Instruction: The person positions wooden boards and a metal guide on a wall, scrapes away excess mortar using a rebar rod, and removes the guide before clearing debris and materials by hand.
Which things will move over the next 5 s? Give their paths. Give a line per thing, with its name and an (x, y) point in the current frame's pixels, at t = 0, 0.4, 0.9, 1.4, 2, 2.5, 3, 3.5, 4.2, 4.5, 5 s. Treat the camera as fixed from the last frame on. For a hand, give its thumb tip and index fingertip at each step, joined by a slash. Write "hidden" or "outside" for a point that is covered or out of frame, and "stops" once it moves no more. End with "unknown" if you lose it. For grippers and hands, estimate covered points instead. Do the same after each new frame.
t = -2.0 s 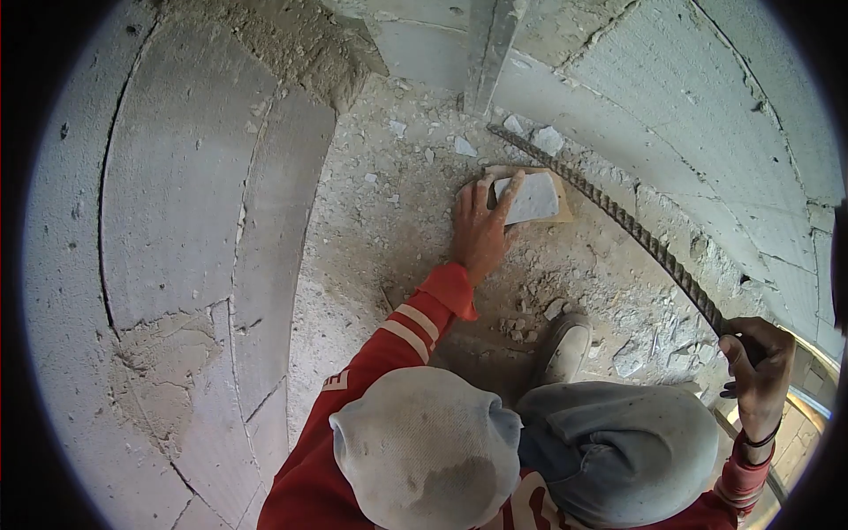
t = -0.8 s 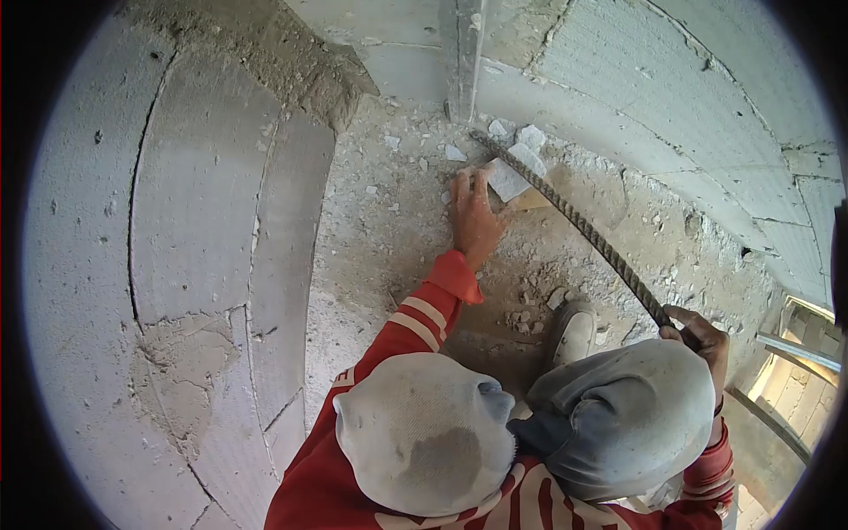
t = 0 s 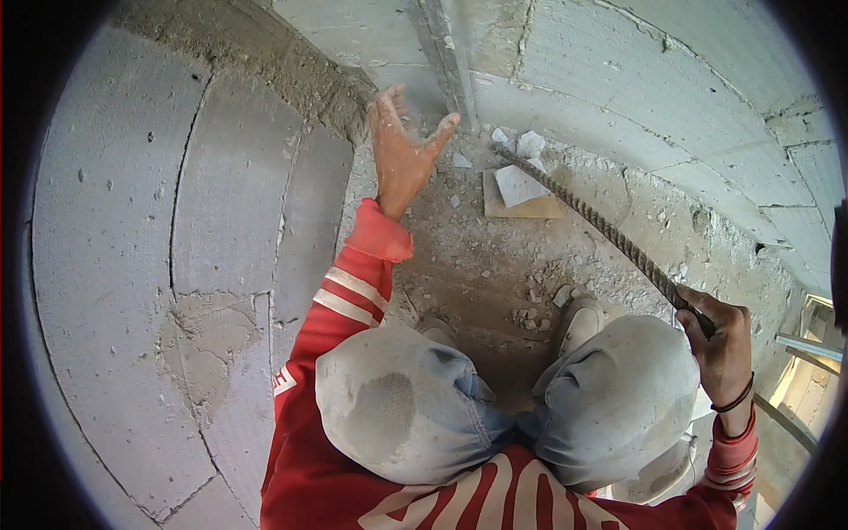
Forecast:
ribbed steel rebar rod: (603, 225) (588, 214) (576, 218) (574, 216) (565, 224) (570, 226) (566, 220) (567, 220) (567, 209) stops
long metal guide rail: (444, 56) (430, 17) (431, 24) (435, 24) (438, 37) (432, 25) (442, 37) (431, 25) (408, 10) (403, 5) (411, 2)
left hand: (461, 121)/(410, 91) (480, 11)/(427, 11) (463, 23)/(415, 35) (460, 15)/(422, 18) (454, 17)/(432, 35) (463, 24)/(437, 40) (462, 14)/(428, 23) (464, 22)/(444, 40) (455, 20)/(446, 35) (453, 16)/(425, 29) (467, 16)/(457, 33)
right hand: (682, 312)/(682, 288) (669, 297)/(668, 277) (650, 308)/(653, 284) (658, 312)/(659, 289) (634, 311)/(638, 292) (653, 311)/(652, 290) (636, 303)/(638, 286) (634, 307)/(639, 293) (634, 283)/(638, 268) stops

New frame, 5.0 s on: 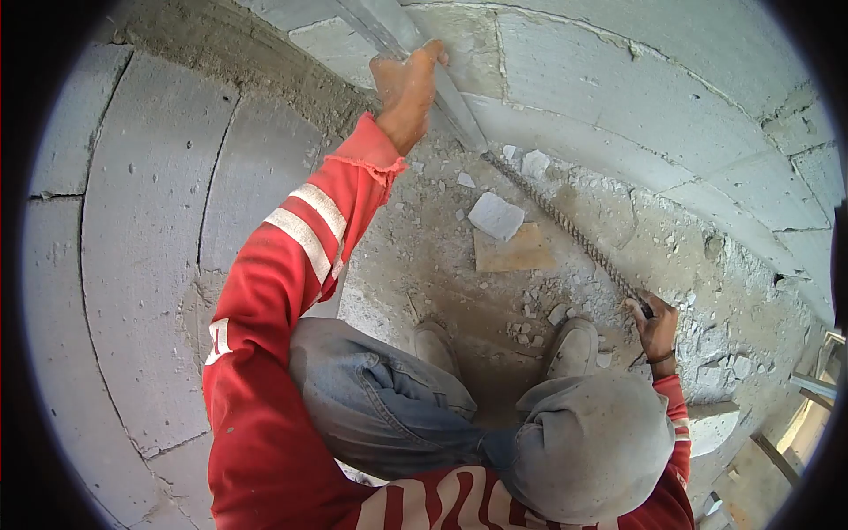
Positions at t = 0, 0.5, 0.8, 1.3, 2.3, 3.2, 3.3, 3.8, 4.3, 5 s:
ribbed steel rebar rod: (567, 227) (572, 222) (568, 217) (575, 225) (575, 207) (576, 216) (578, 216) (572, 204) (579, 209) (563, 211)
long metal guide rail: (395, 37) (402, 43) (395, 35) (397, 43) (346, 19) (411, 49) (409, 47) (413, 55) (399, 51) (420, 43)
left hand: (441, 47)/(437, 61) (439, 51)/(432, 62) (438, 51)/(429, 62) (428, 46)/(422, 54) (431, 52)/(428, 51) (445, 52)/(405, 51) (447, 51)/(407, 52) (445, 56)/(409, 57) (435, 56)/(412, 52) (457, 54)/(419, 56)
right hand: (631, 303)/(641, 293) (633, 295)/(646, 293) (632, 291)/(645, 292) (632, 296)/(647, 297) (649, 273)/(661, 271) (637, 281)/(653, 282) (639, 277)/(658, 278) (640, 263)/(653, 263) (650, 280)/(666, 274) (630, 276)/(648, 281)

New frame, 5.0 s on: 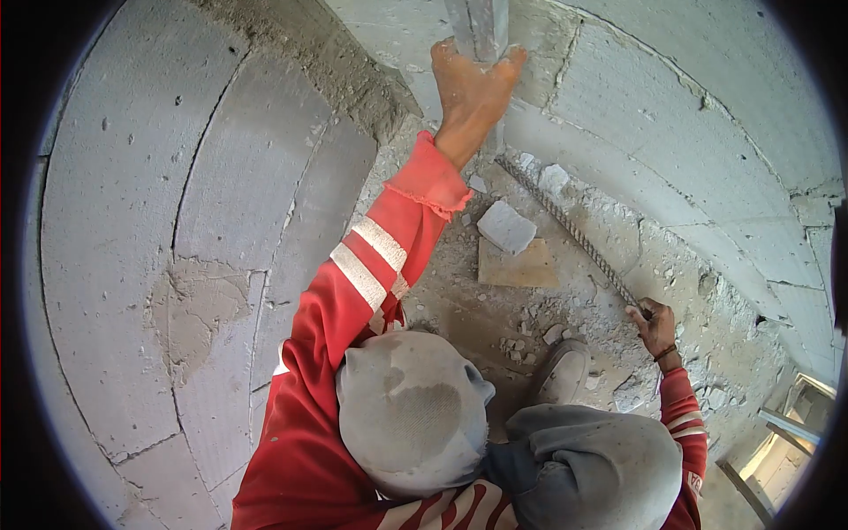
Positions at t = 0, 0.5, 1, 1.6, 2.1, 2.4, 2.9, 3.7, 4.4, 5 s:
ribbed steel rebar rod: (574, 232) (602, 227) (617, 244) (584, 296) (611, 218) (612, 204) (611, 200) (612, 250) (590, 247) (644, 489)
long metal guide rail: (478, 29) (460, 31) (447, 15) outside outside outside outside (439, 22) outside hidden
left hand: (521, 52)/(469, 43) (500, 48)/(446, 45) (496, 47)/(471, 36) (508, 54)/(496, 40) (507, 56)/(498, 48) (510, 59)/(501, 53) (511, 55)/(499, 43) (480, 53)/(446, 36) outside (651, 204)/(642, 88)
right hand: (632, 306)/(648, 312) (666, 309)/(681, 303) (681, 322)/(692, 311) (665, 382)/(672, 382) (687, 298)/(692, 305) (685, 272)/(681, 272) (677, 261)/(678, 250) (673, 336)/(679, 318) (644, 334)/(654, 321) unknown

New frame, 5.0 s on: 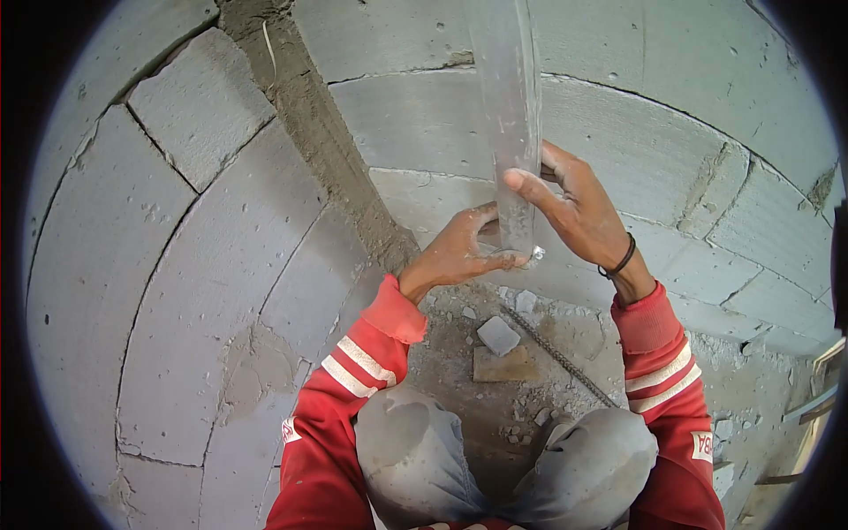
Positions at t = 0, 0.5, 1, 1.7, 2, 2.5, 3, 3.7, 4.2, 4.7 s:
long metal guide rail: (509, 113) (507, 74) (499, 107) (468, 91) (473, 90) (465, 79) (490, 79) (522, 45) (452, 18) (461, 15)
left hand: (524, 262)/(521, 219) (510, 238)/(509, 183) (490, 252)/(494, 190) (498, 236)/(490, 181) (509, 220)/(498, 165) (540, 221)/(522, 131) (542, 233)/(517, 90) (549, 194)/(538, 96) (480, 145)/(504, 90) (476, 134)/(492, 84)
right hand: (513, 177)/(519, 153) (477, 70)/(487, 93) (443, 31)/(448, 50) (574, 143)/(542, 163) (554, 179)/(477, 193) (569, 173)/(504, 152) (579, 185)/(491, 139) (614, 156)/(516, 106) (487, 173)/(544, 98) (492, 154)/(530, 114)

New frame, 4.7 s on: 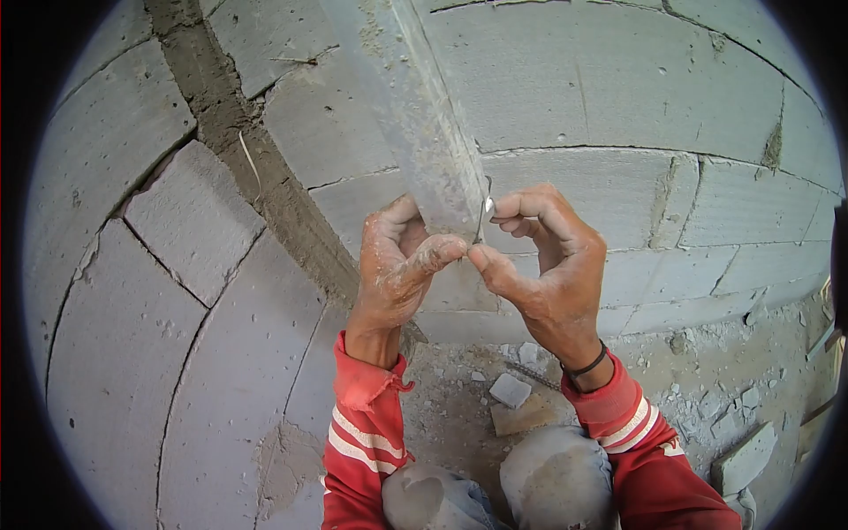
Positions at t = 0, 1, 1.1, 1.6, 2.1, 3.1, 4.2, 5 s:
ribbed steel rebar rod: (541, 379) (541, 379) (541, 379) (541, 379) (541, 379) (598, 415) (599, 434) (627, 448)
small wooden board: (523, 416) (523, 416) (523, 416) (523, 416) (523, 416) (512, 415) (419, 361) (563, 351)
long metal guide rail: (419, 113) (192, 12) (192, 12) (192, 12) hidden hidden hidden hidden
left hand: (461, 249)/(462, 192) (528, 490)/(564, 419) (557, 497)/(601, 424) (560, 474)/(586, 430) (501, 372)/(503, 335) (499, 440)/(499, 423) (422, 390)/(417, 380) (453, 427)/(446, 420)
right hand: (474, 257)/(498, 215) (451, 321)/(443, 300) (400, 320)/(388, 298) (341, 311)/(338, 303) (378, 234)/(368, 212) (608, 420)/(605, 411) (589, 427)/(589, 422) (560, 363)/(562, 355)

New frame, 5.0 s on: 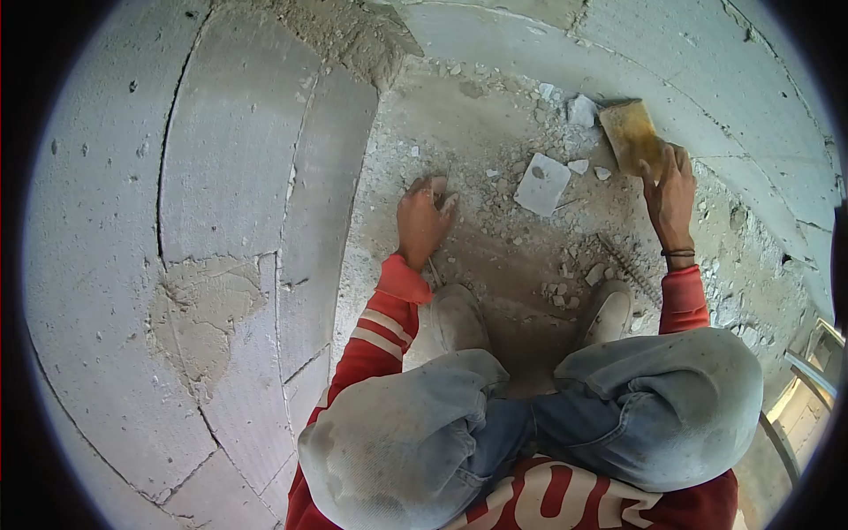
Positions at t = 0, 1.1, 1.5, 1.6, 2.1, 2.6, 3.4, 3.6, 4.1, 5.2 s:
small wooden board: (632, 136) (620, 154) stops
bunch of thin nails: hidden hidden hidden hidden hidden hidden hidden (724, 278) (647, 212) (635, 230)
left hand: (448, 196)/(440, 182) (542, 220)/(569, 176) (542, 212)/(567, 156) (545, 214)/(568, 156) (546, 218)/(563, 160) (535, 221)/(555, 165) (608, 229)/(609, 189) (636, 261)/(637, 227) (619, 222)/(614, 213) (615, 229)/(622, 216)
right hand: (640, 162)/(646, 151) (665, 280)/(656, 278) (748, 433)/(742, 428) (740, 469)/(737, 471) (707, 361)/(707, 354) (709, 337)/(712, 328) (712, 324)/(717, 324) (726, 278)/(717, 278) (654, 206)/(645, 202) (641, 213)/(621, 207)

